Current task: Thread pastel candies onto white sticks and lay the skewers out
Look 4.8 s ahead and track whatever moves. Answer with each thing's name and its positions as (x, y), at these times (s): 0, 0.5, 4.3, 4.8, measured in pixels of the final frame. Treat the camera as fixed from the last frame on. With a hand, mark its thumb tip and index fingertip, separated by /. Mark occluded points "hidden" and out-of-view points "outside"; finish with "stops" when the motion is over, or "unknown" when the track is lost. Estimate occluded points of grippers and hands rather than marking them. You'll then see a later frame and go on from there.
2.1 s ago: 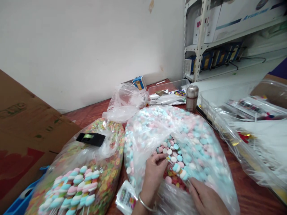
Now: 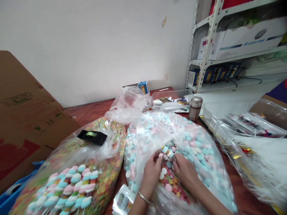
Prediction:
pastel candy skewer: (169, 153) (183, 157) (61, 205) (72, 195)
left hand: (163, 155)/(165, 152) (175, 165)/(177, 163) (50, 191)/(66, 174) (71, 185)/(74, 170)
right hand: (175, 161)/(173, 164) (180, 169)/(174, 164) unknown

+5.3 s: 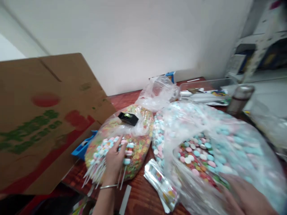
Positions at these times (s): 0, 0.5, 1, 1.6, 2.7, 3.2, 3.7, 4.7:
pastel candy skewer: hidden hidden hidden (215, 175) (228, 167) (204, 138) (222, 151) (208, 157)
clear bag of pastel candies: (211, 152) (206, 158) (205, 155) (205, 155) (209, 145) stops
left hand: (126, 144)/(124, 137) (133, 139)/(128, 133) (210, 214)/(211, 193) (188, 177)/(186, 174) (225, 185)/(239, 183) (203, 141)/(208, 141) (209, 145)/(211, 146) (201, 149)/(199, 142)
right hand: (222, 189)/(218, 177) outside outside/(213, 198) (219, 185)/(215, 187) (225, 158)/(216, 157) (210, 143)/(205, 144) (215, 152)/(211, 155) (229, 179)/(213, 164)

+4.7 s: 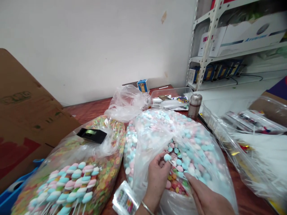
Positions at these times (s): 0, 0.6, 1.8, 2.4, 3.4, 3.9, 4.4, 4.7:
pastel candy skewer: (178, 168) (179, 171) (172, 169) (171, 168) (173, 168) (174, 169) (175, 172) (173, 155)
left hand: (171, 162)/(169, 153) (171, 164)/(173, 156) (152, 159)/(155, 152) (159, 158)/(160, 162) (162, 156)/(161, 156) (165, 161)/(165, 159) (170, 171)/(173, 168) (161, 159)/(164, 160)
right hand: (195, 188)/(182, 174) (198, 192)/(184, 177) (182, 176)/(180, 180) (179, 175)/(178, 179) (180, 174)/(178, 180) (180, 176)/(179, 183) (180, 176)/(178, 186) (176, 161)/(175, 166)

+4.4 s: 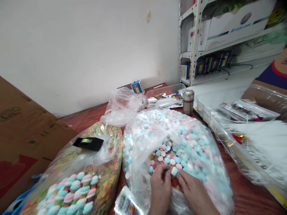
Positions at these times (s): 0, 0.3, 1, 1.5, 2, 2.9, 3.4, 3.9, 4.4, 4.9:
pastel candy skewer: (174, 171) (171, 155) (176, 155) (178, 154) (175, 158) (178, 179) (178, 175) (177, 165) (172, 169) (174, 168)
left hand: (168, 171)/(171, 168) (159, 160)/(162, 160) (168, 159)/(168, 156) (169, 161)/(170, 158) (172, 162)/(170, 157) (167, 161)/(167, 157) (170, 166)/(170, 160) (157, 164)/(160, 154) (159, 156)/(160, 156) (165, 165)/(167, 162)
right hand: (179, 175)/(178, 185) (174, 160)/(174, 166) (172, 165)/(171, 166) (174, 164)/(177, 168) (176, 166)/(174, 168) (184, 185)/(184, 201) (178, 180)/(181, 196) (182, 173)/(182, 182) (179, 177)/(180, 186) (177, 175)/(178, 185)

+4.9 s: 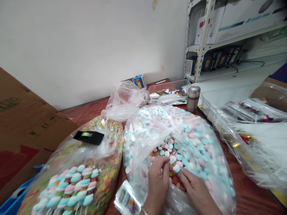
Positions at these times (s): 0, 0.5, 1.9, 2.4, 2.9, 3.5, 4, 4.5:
pastel candy skewer: (175, 165) (190, 156) (181, 165) (181, 177) (172, 147) (170, 142) (180, 156) (182, 164)
left hand: (166, 162)/(168, 159) (177, 152)/(183, 151) (174, 151)/(173, 146) (170, 162)/(179, 166) (160, 150)/(166, 148) (164, 154)/(168, 152) (175, 172)/(173, 161) (182, 185)/(178, 172)
right hand: (178, 173)/(178, 182) (192, 167)/(188, 170) (187, 178)/(183, 181) unknown

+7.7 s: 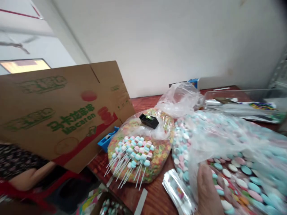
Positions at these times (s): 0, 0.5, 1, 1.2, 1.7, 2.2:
clear bag of pastel candies: (231, 161) (231, 161) (245, 183) (242, 180) (241, 180) (253, 184)
right hand: (196, 196)/(186, 183) (239, 203)/(227, 190) outside outside outside outside

